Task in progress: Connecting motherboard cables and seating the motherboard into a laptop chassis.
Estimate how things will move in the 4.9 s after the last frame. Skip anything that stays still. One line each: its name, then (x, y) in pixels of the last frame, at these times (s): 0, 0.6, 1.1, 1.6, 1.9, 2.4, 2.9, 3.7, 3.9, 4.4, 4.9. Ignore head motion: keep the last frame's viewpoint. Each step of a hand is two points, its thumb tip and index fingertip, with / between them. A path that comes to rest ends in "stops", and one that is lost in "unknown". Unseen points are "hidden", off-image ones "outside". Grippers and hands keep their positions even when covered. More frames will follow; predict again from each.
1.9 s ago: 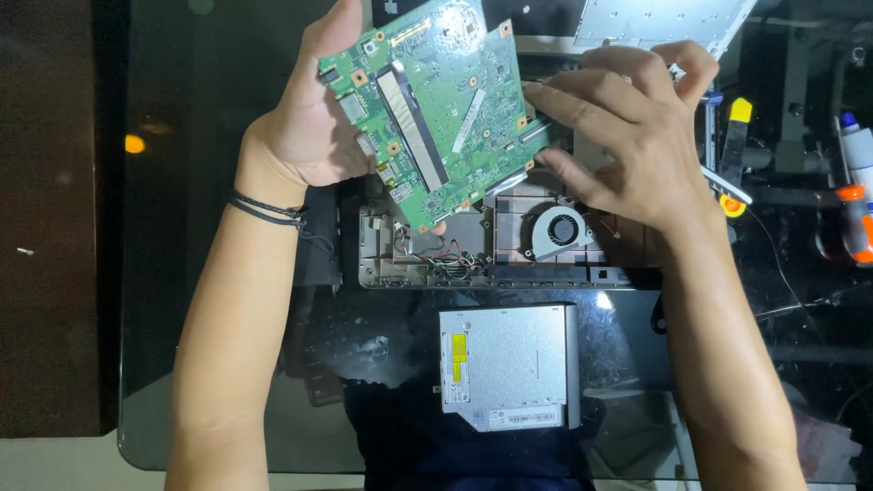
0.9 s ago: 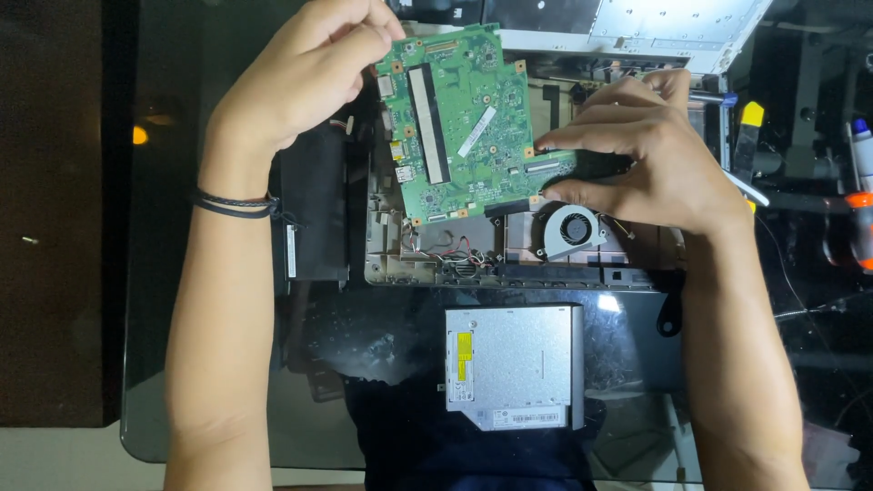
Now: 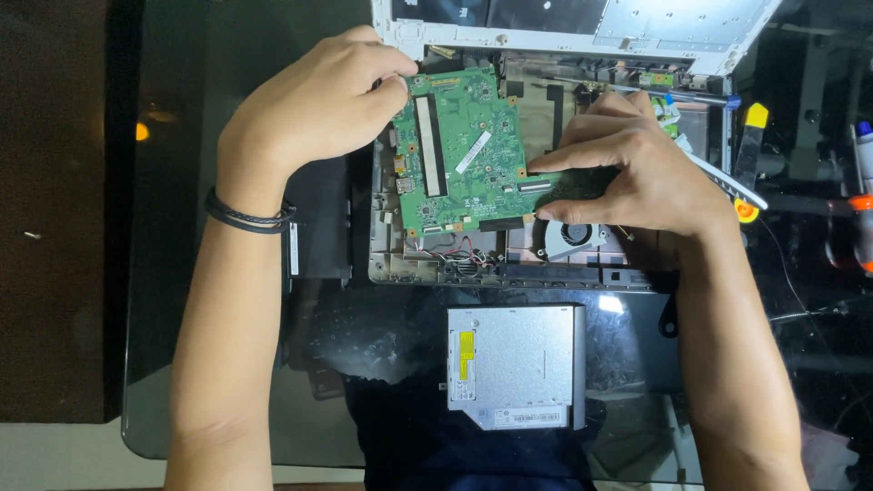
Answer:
left hand: (390, 79)/(401, 98) (372, 83)/(407, 81) (373, 77)/(398, 83) (380, 77)/(398, 84) (383, 86)/(396, 94) (376, 114)/(391, 107) (372, 125)/(384, 95) (366, 127)/(387, 99) (371, 139)/(387, 98) (379, 168)/(400, 100) (358, 139)/(392, 99)
right hand: (549, 224)/(531, 178) (547, 217)/(530, 169) (536, 228)/(518, 183) (520, 243)/(513, 199) (519, 233)/(513, 191) (524, 237)/(520, 197) (540, 220)/(530, 182) (540, 220)/(531, 180) (539, 222)/(530, 179) (537, 223)/(528, 185) (528, 233)/(520, 186)

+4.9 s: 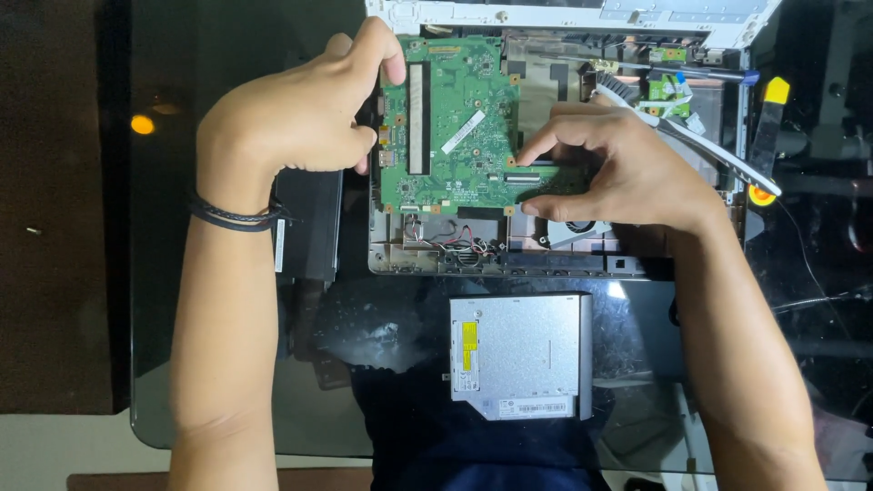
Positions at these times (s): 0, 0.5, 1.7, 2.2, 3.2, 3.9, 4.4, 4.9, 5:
green laptop motherboard: (454, 130) (451, 128) (453, 126) (455, 117) (447, 109) (446, 115) (447, 118) (454, 107) (456, 106)
left hand: (352, 126)/(386, 84) (344, 120)/(375, 68) (370, 6)/(364, 4) outside/(364, 8) outside/(358, 14) outside/(359, 9) outside/(356, 7) (484, 186)/(492, 147) (487, 188)/(500, 143)
right hand: (529, 221)/(521, 172) (527, 207)/(517, 169) (525, 204)/(520, 166) (523, 195)/(520, 156) (524, 190)/(510, 138) (511, 199)/(508, 143) (510, 201)/(510, 159) (549, 185)/(521, 150) (558, 182)/(528, 145)

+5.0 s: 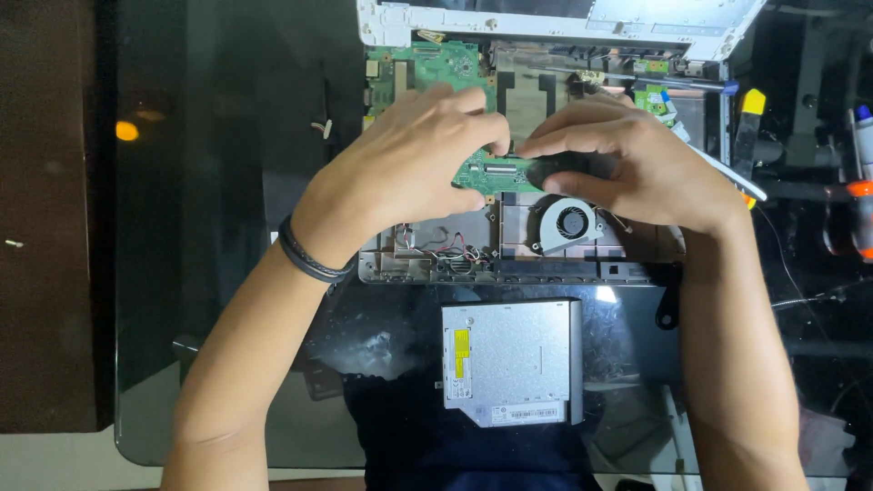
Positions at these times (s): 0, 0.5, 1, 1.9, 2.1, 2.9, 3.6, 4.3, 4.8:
green laptop motherboard: (445, 116) (442, 118) (442, 119) (444, 108) (446, 102) (437, 121) (438, 122) (448, 135) (484, 114)
left hand: (476, 197)/(489, 153) (487, 194)/(480, 190) (468, 173)/(478, 196) (493, 196)/(501, 148) (489, 193)/(502, 147) outside outside outside outside
right hand: (546, 191)/(516, 155) (557, 192)/(543, 156) (573, 142)/(551, 148) (525, 204)/(525, 154) (528, 201)/(528, 157) (509, 196)/(512, 150) (509, 200)/(506, 157) (535, 213)/(526, 164) (639, 160)/(589, 134)

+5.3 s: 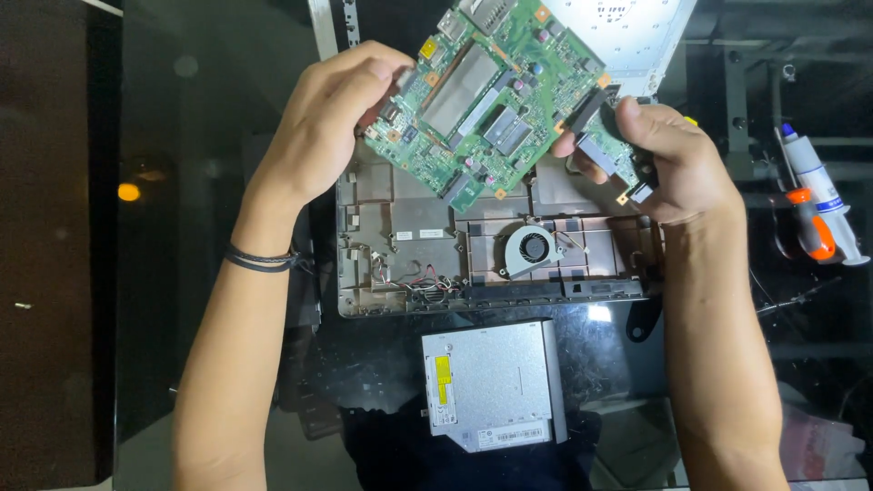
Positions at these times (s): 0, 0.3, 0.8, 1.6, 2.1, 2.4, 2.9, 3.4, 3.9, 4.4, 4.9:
green laptop motherboard: (488, 104) (483, 150) (474, 200) (478, 206) (479, 198) stops
white toothbrush: (628, 155) (628, 155) (628, 155) (628, 155) (628, 155) (628, 155) (609, 126) (643, 111) (630, 109) (631, 95) (649, 52)
small wireless card with white label: hidden hidden hidden (589, 147) (589, 147) (589, 147) (589, 147) hidden hidden hidden (617, 156)
left hand: (384, 74)/(409, 104) (404, 129)/(383, 170) (410, 176)/(369, 220) (425, 183)/(375, 208) (440, 130)/(409, 153) (433, 133)/(443, 131) (427, 140)/(433, 129) (429, 141)/(429, 136) (431, 142)/(429, 137) (434, 142)/(430, 136) (585, 186)/(634, 100)
right hand: (624, 106)/(564, 149) (600, 133)/(579, 158) (574, 180)/(547, 180) (621, 133)/(616, 118) (622, 134)/(604, 135) (597, 150)/(590, 143) (617, 133)/(613, 136) (605, 158)/(567, 137) (607, 139)/(568, 137) (587, 162)/(571, 133) (634, 166)/(602, 109)

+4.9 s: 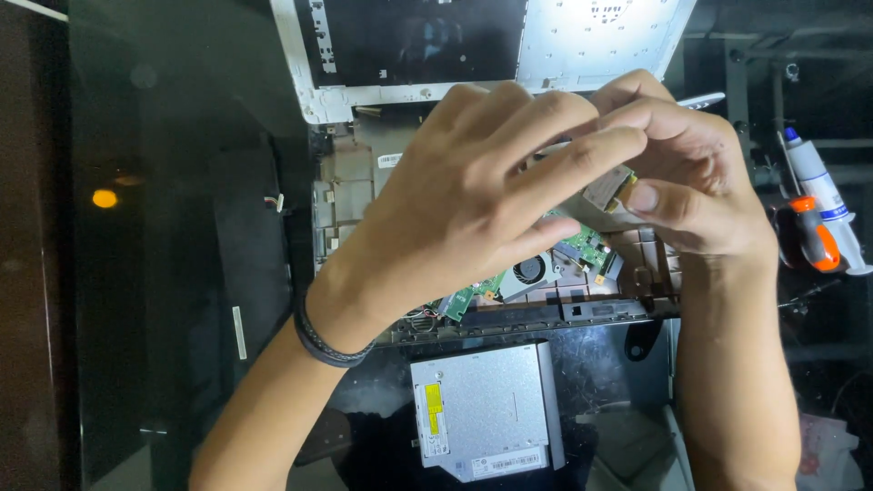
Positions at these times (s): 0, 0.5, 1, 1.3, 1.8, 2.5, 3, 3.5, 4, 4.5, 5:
white toothbrush: (655, 116) (617, 131) (640, 115) (602, 128) (606, 137) (597, 142) (597, 143) (600, 140) (603, 130) (616, 103) (580, 119)
small wireless card with white label: (612, 191) (503, 138) (479, 116) (480, 123) (489, 115) (486, 138) (485, 133) (486, 135) (487, 137) (482, 128) (529, 157)
left hand: (578, 214)/(630, 134) (493, 146)/(507, 119) (480, 131)/(485, 93) (478, 128)/(484, 98) (484, 126)/(492, 93) (483, 154)/(494, 114) (485, 151)/(490, 112) (487, 153)/(492, 113) (487, 152)/(492, 116) (483, 139)/(487, 108) (519, 166)/(539, 133)
right hand: (631, 199)/(595, 135) (625, 135)/(617, 108) (646, 129)/(634, 111) (609, 127)/(590, 118) (618, 129)/(594, 120) (602, 137)/(585, 129) (611, 139)/(585, 131) (619, 136)/(589, 129) (616, 135)/(590, 126) (641, 111)/(616, 100) (545, 152)/(539, 165)

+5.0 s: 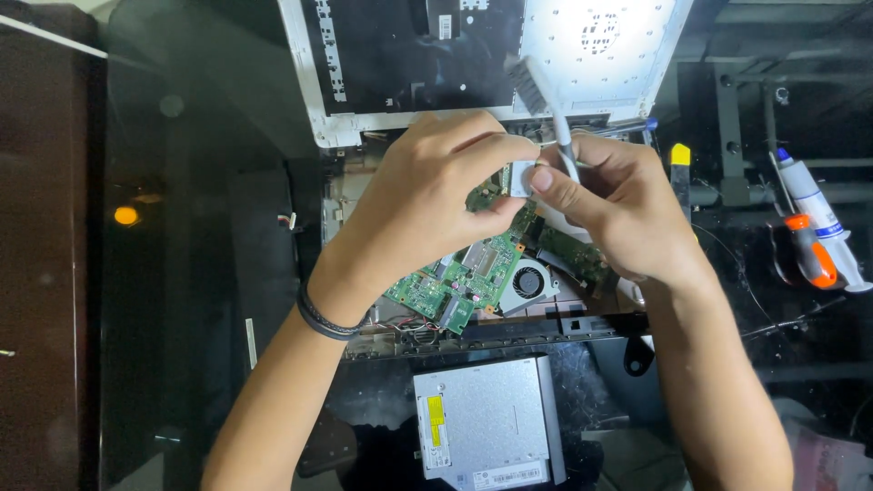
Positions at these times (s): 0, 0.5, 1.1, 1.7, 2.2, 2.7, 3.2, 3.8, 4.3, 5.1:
white toothbrush: (566, 146) (589, 142) (597, 157) (596, 181) (630, 139) (600, 176) (593, 152) (602, 136) (634, 136) (595, 195)
small wireless card with white label: (522, 179) (503, 149) (504, 165) (507, 154) (501, 152) (501, 149) (526, 173) (505, 143) (492, 132) (523, 173)
left hand: (515, 186)/(532, 157) (503, 169)/(503, 136) (502, 174)/(511, 144) (502, 179)/(513, 143) (500, 169)/(504, 138) (502, 168)/(503, 140) (527, 189)/(538, 154) (512, 162)/(509, 131) (501, 152)/(493, 115) (541, 212)/(534, 174)
right hand: (539, 174)/(534, 186) (597, 158)/(587, 143) (610, 159)/(598, 157) (611, 169)/(599, 161) (643, 140)/(633, 141) (613, 162)/(611, 158) (563, 179)/(558, 177) (599, 152)/(576, 164) (624, 141)/(635, 154) (561, 199)/(553, 179)

